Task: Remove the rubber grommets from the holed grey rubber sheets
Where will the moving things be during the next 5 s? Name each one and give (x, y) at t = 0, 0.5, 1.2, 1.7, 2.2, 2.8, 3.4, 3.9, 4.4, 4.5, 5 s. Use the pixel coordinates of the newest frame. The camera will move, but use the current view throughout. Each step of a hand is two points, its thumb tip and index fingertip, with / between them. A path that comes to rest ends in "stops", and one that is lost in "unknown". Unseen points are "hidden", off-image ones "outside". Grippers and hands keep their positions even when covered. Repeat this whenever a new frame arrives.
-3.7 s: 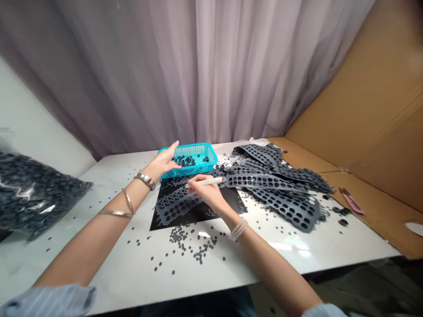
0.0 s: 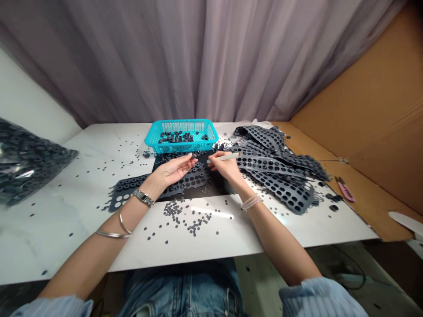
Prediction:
white pen-shaped poking tool: (225, 158) (220, 159) (212, 164) (220, 160) (219, 160) (214, 163) (210, 164) (219, 161) (221, 163) (223, 162) (219, 161)
holed grey rubber sheet: (167, 184) (166, 184) (163, 184) (171, 183) (172, 184) (172, 184) (169, 183) (175, 182) (180, 179) stops
small bunch of black rubber grommets: (193, 156) (185, 163) (182, 157) (179, 153) (182, 163) hidden hidden (181, 155) (179, 163) (180, 163) hidden
left hand: (191, 155)/(192, 156) (184, 166)/(190, 156) (194, 168)/(196, 171) (180, 152)/(180, 149) (186, 155)/(187, 154) (192, 167)/(194, 167) (191, 170)/(195, 173) (181, 153)/(181, 152) (183, 154)/(184, 151) (182, 158)/(184, 151) (194, 167)/(198, 164)
right hand: (209, 157)/(209, 161) (203, 161)/(204, 165) (201, 167)/(200, 171) (204, 160)/(204, 165) (202, 159)/(202, 163) (200, 165)/(200, 170) (200, 168)/(198, 172) (204, 162)/(203, 167) (208, 161)/(211, 168) (209, 160)/(212, 167) (203, 162)/(205, 168)

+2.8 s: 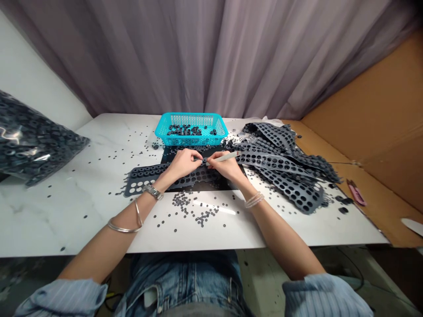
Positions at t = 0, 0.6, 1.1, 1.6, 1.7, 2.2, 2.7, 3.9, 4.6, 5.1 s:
white pen-shaped poking tool: (223, 158) (218, 159) (228, 156) (230, 158) (233, 157) (228, 156) (222, 159) (231, 154) (225, 157) (222, 159)
holed grey rubber sheet: (180, 176) (177, 175) (183, 174) (188, 172) (189, 172) (189, 173) (188, 172) (194, 172) (192, 172) (189, 172)
small bunch of black rubber grommets: hidden hidden (190, 148) (188, 156) (189, 156) hidden hidden (189, 157) hidden hidden
left hand: (201, 161)/(203, 161) (199, 164)/(203, 167) (191, 146)/(191, 144) (192, 148)/(193, 144) (192, 151)/(193, 144) (203, 160)/(206, 158) (203, 163)/(206, 161) (194, 149)/(196, 145) (200, 155)/(202, 156) (201, 164)/(205, 161)
right hand: (208, 159)/(208, 164) (208, 162)/(206, 166) (213, 156)/(212, 162) (216, 156)/(219, 163) (218, 155)/(221, 162) (212, 157)/(213, 163) (210, 159)/(210, 165) (213, 150)/(214, 156) (209, 157)/(210, 163) (208, 159)/(208, 165)

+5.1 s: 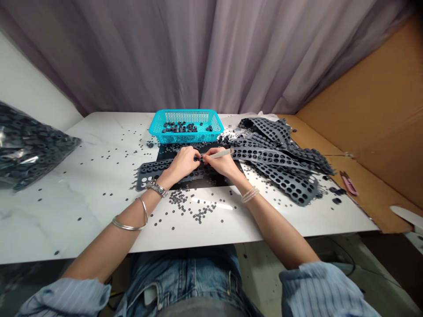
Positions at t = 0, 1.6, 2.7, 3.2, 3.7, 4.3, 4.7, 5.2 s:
white pen-shaped poking tool: (218, 155) (225, 151) (213, 156) (223, 151) (224, 146) (219, 154) (214, 155) (214, 155)
holed grey rubber sheet: (186, 170) (189, 169) (187, 169) (191, 169) stops
right hand: (204, 155)/(205, 162) (209, 151)/(210, 157) (203, 158)/(202, 163) (206, 151)/(206, 156) (207, 143)/(207, 148) (201, 155)/(202, 160) stops

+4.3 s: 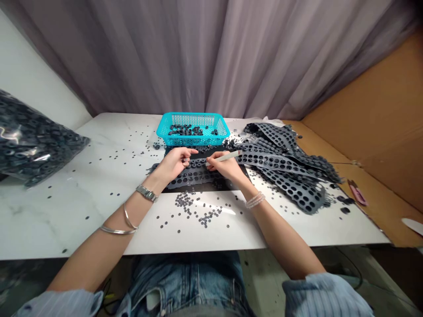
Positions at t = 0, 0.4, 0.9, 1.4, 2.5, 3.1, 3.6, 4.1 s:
white pen-shaped poking tool: (225, 158) (220, 159) (221, 159) (229, 154) (218, 159) (214, 162) (227, 155) (223, 156)
small bunch of black rubber grommets: hidden hidden hidden (195, 152) hidden hidden (189, 150) (185, 157)
left hand: (191, 156)/(196, 153) (198, 166)/(201, 163) (195, 151)/(194, 151) (193, 150)/(197, 146) (197, 162)/(197, 162) (196, 164)/(198, 166) (190, 149)/(191, 146) (185, 150)/(188, 146)

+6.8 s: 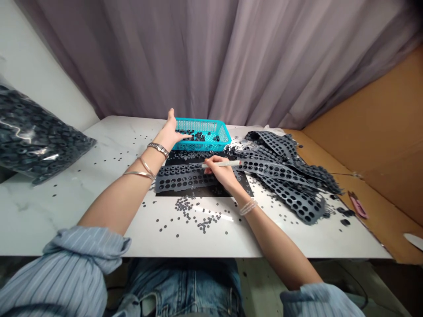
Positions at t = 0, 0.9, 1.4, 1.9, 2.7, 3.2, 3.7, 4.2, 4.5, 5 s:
white pen-shaped poking tool: (223, 164) (208, 169) (209, 167) (218, 158) (208, 166) (203, 167) (209, 163) (213, 162) (210, 164) (200, 168)
small bunch of black rubber grommets: hidden hidden hidden (185, 154) hidden hidden hidden (178, 159) (174, 157) hidden
left hand: (179, 108)/(182, 114) (189, 169)/(190, 169) (183, 156)/(182, 156) (183, 152)/(185, 153) (181, 165)/(186, 165) (185, 172)/(187, 173) (182, 158)/(182, 157) (183, 152)/(182, 155) (176, 154)/(180, 149) (179, 170)/(182, 169)
right hand: (206, 160)/(206, 167) (194, 167)/(196, 175) (195, 165)/(196, 172) (202, 152)/(202, 158) (191, 165)/(192, 171) (190, 167)/(191, 174) (193, 162)/(193, 168) (195, 159)/(196, 165) (193, 160)/(194, 166) (185, 168)/(186, 174)

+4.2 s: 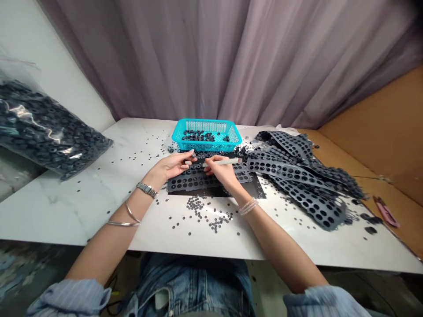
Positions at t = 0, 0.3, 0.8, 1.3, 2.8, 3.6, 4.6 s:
white pen-shaped poking tool: (223, 162) (221, 163) (210, 168) (206, 168) (217, 162) (218, 164) (257, 153)
left hand: (194, 152)/(192, 155) (187, 154)/(191, 148) (190, 170)/(193, 169) (187, 170)/(192, 171) (189, 145)/(186, 149) (192, 148)/(192, 152) (184, 158)/(189, 158)
right hand: (205, 159)/(206, 165) (203, 160)/(204, 166) (195, 167)/(196, 173) (196, 168)/(195, 175) (200, 158)/(201, 164) (203, 152)/(199, 153) (254, 140)/(253, 137)

